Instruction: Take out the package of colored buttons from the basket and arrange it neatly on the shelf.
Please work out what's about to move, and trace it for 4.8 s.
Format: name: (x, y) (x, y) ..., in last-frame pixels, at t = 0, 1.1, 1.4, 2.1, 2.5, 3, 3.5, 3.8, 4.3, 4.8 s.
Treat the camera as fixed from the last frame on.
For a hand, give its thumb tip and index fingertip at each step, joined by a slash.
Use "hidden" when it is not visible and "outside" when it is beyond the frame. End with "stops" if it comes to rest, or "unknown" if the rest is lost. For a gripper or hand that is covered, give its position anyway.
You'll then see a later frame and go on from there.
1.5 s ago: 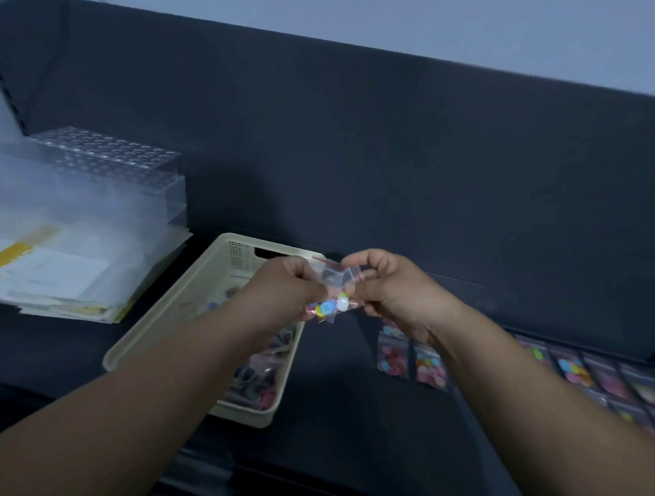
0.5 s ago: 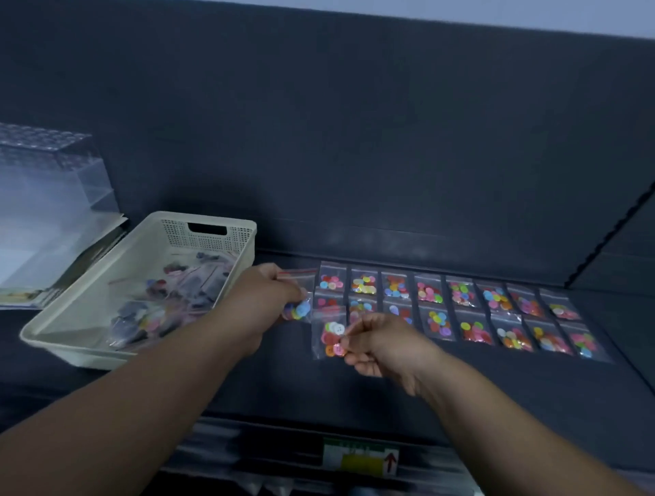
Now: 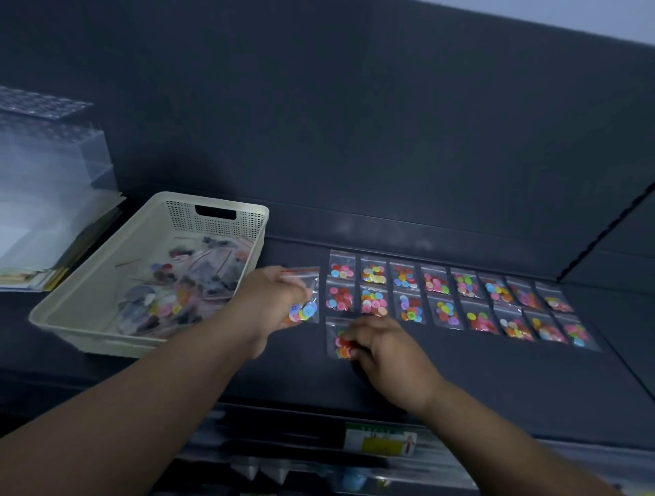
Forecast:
clear packet of blue and yellow buttons: (302, 301) (383, 344) (374, 343) stops
clear packet of multicolored buttons: hidden hidden hidden hidden hidden hidden hidden (171, 281) (188, 252) (261, 252)
left hand: (312, 293)/(308, 288) (348, 332)/(349, 328) (342, 342)/(351, 339) (259, 270)/(263, 251) (117, 269)/(103, 239) (114, 271)/(111, 245) (118, 274)/(115, 254) (114, 273)/(114, 250) (133, 215)/(147, 235) (258, 239)/(266, 246)
right hand: (349, 346)/(338, 332) (400, 337)/(395, 318) (384, 346)/(370, 336) (322, 293)/(312, 287) (184, 256)/(174, 245) (178, 283)/(162, 260) (156, 313)/(150, 278) (175, 276)/(163, 280) (178, 240)/(172, 226) (261, 243)/(258, 225)

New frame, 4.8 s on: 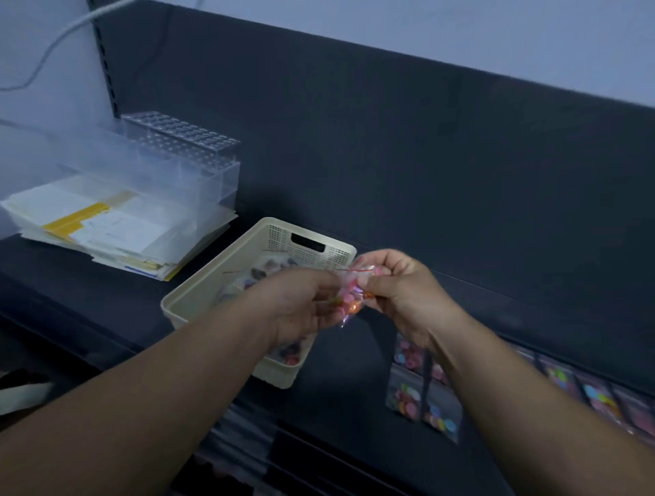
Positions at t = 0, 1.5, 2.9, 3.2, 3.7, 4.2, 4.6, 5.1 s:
clear packet of multicolored buttons: (352, 292) (501, 439) hidden hidden (489, 437) (494, 446) stops
clear packet of orange, red and blue buttons: hidden hidden hidden hidden hidden (536, 410) (577, 466) (546, 463)
clear packet of pink, orange and green buttons: hidden (470, 367) (436, 348) (440, 348) (470, 371) (509, 414) (502, 404) (503, 405)
left hand: (353, 280)/(357, 288) (472, 381)/(473, 366) (439, 360)/(440, 350) (444, 362)/(446, 351) (474, 387)/(468, 369) (529, 414)/(523, 400) (509, 403)/(511, 393) (508, 402)/(511, 393)
right hand: (353, 284)/(355, 267) (524, 442)/(530, 417) (452, 422)/(438, 409) (463, 419)/(450, 404) (499, 450)/(493, 437) (526, 405)/(513, 400) (564, 450)/(586, 462) (550, 467)/(541, 464)

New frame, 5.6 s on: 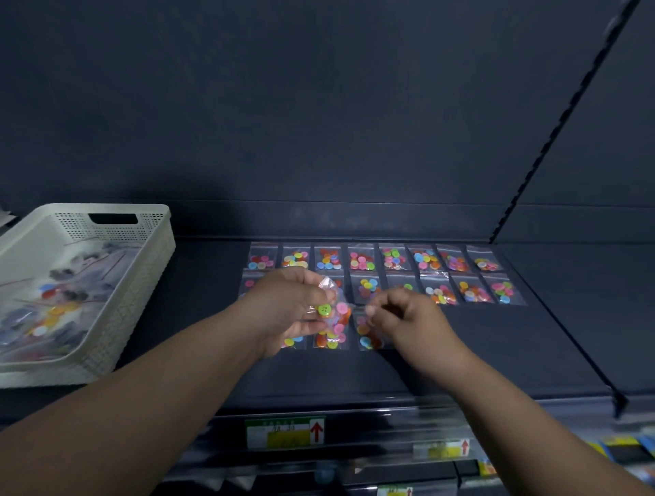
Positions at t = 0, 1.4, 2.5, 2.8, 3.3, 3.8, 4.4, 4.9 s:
clear packet of orange, red and blue buttons: (368, 331) (382, 331) hidden hidden hidden hidden hidden hidden
clear packet of pink, orange and green buttons: (333, 306) (416, 326) hidden hidden hidden hidden hidden hidden
clear packet of blue, white and lime buttons: hidden hidden hidden hidden hidden (19, 298) outside outside
left hand: (337, 297)/(334, 287) (369, 334)/(381, 336) (179, 279)/(176, 257) (18, 285)/(13, 255) outside outside outside (3, 270)/outside
right hand: (365, 306)/(367, 316) (416, 336)/(414, 328) (219, 276)/(207, 242) (92, 285)/(81, 254) (40, 315)/(34, 301) (39, 295)/(41, 290) outside outside

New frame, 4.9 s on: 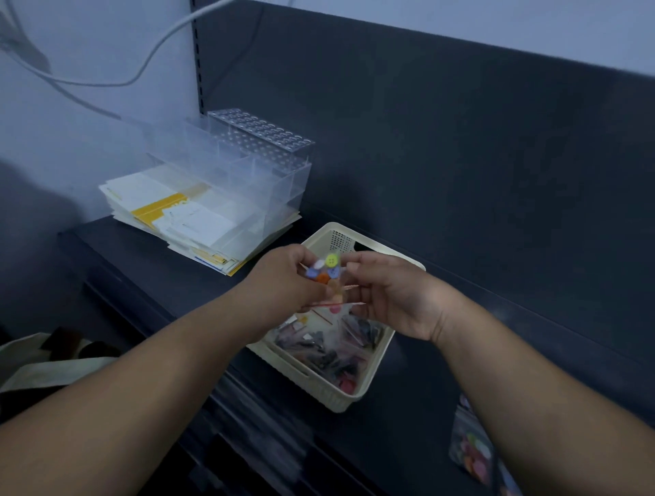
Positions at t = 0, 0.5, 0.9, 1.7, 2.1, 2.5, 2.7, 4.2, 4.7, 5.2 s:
clear packet of blue, white and lime buttons: (325, 274) (487, 325) outside outside outside outside outside outside outside outside
clear packet of yellow, orange and pink buttons: (334, 297) (473, 351) outside outside outside outside outside outside outside hidden
left hand: (335, 291)/(327, 275) (474, 342)/(472, 329) outside outside outside outside outside outside outside (608, 448)/(582, 400)
right hand: (339, 270)/(325, 265) (477, 336)/(493, 327) outside outside outside outside outside outside outside outside/(634, 428)

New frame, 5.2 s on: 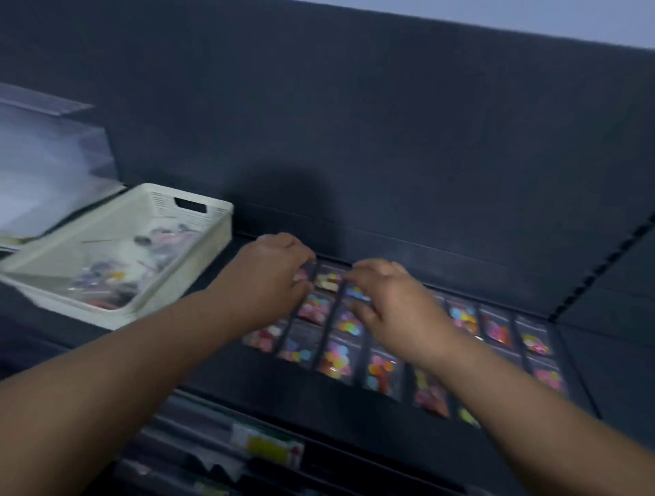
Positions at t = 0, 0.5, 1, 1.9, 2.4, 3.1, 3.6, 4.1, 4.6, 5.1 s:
clear packet of lilac, red and yellow buttons: hidden hidden hidden (114, 243) (102, 232) (84, 238) (66, 227) (88, 222) (201, 234) (388, 302)
clear packet of orange, yellow and blue buttons: hidden hidden hidden hidden hidden hidden (121, 236) (138, 209) (228, 234) (421, 300)
left hand: (307, 287)/(308, 265) (101, 227)/(102, 203) (86, 239)/(93, 214) (82, 239)/(95, 213) (91, 206)/(101, 199) (80, 222)/(80, 215) (63, 213)/(71, 203) (91, 212)/(89, 201) (202, 216)/(203, 211) (374, 275)/(377, 283)
right hand: (349, 300)/(341, 273) (143, 246)/(140, 224) (98, 265)/(122, 252) (124, 247)/(121, 244) (109, 232)/(99, 213) (98, 297)/(97, 294) (118, 236)/(115, 230) (140, 203)/(129, 206) (215, 226)/(223, 218) (407, 297)/(412, 289)

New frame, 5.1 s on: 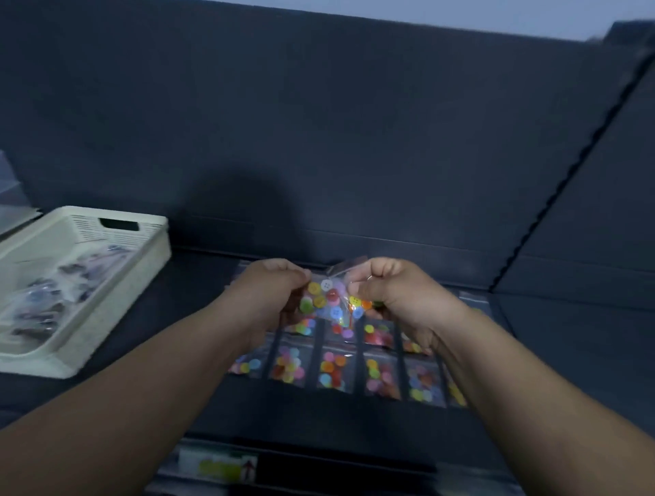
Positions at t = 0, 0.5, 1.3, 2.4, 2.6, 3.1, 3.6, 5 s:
clear packet of lilac, red and yellow buttons: (325, 298) (448, 346) (454, 346) (215, 358) (194, 383) (181, 403) (185, 399) (185, 399)
clear packet of orange, yellow and blue buttons: (357, 291) (520, 357) (502, 396) (495, 399) (495, 399) (495, 399) (495, 399) hidden
left hand: (310, 273)/(312, 281) (443, 347)/(441, 344) (449, 355)/(447, 348) (193, 345)/(189, 341) (162, 360)/(151, 358) (163, 386)/(164, 375) (171, 374)/(174, 365) (16, 268)/(29, 254)
right hand: (344, 290)/(346, 282) (518, 348)/(517, 351) (506, 397)/(506, 397) (223, 354)/(229, 350) (201, 376)/(203, 373) (187, 393)/(185, 380) (217, 360)/(197, 348) (73, 278)/(62, 261)

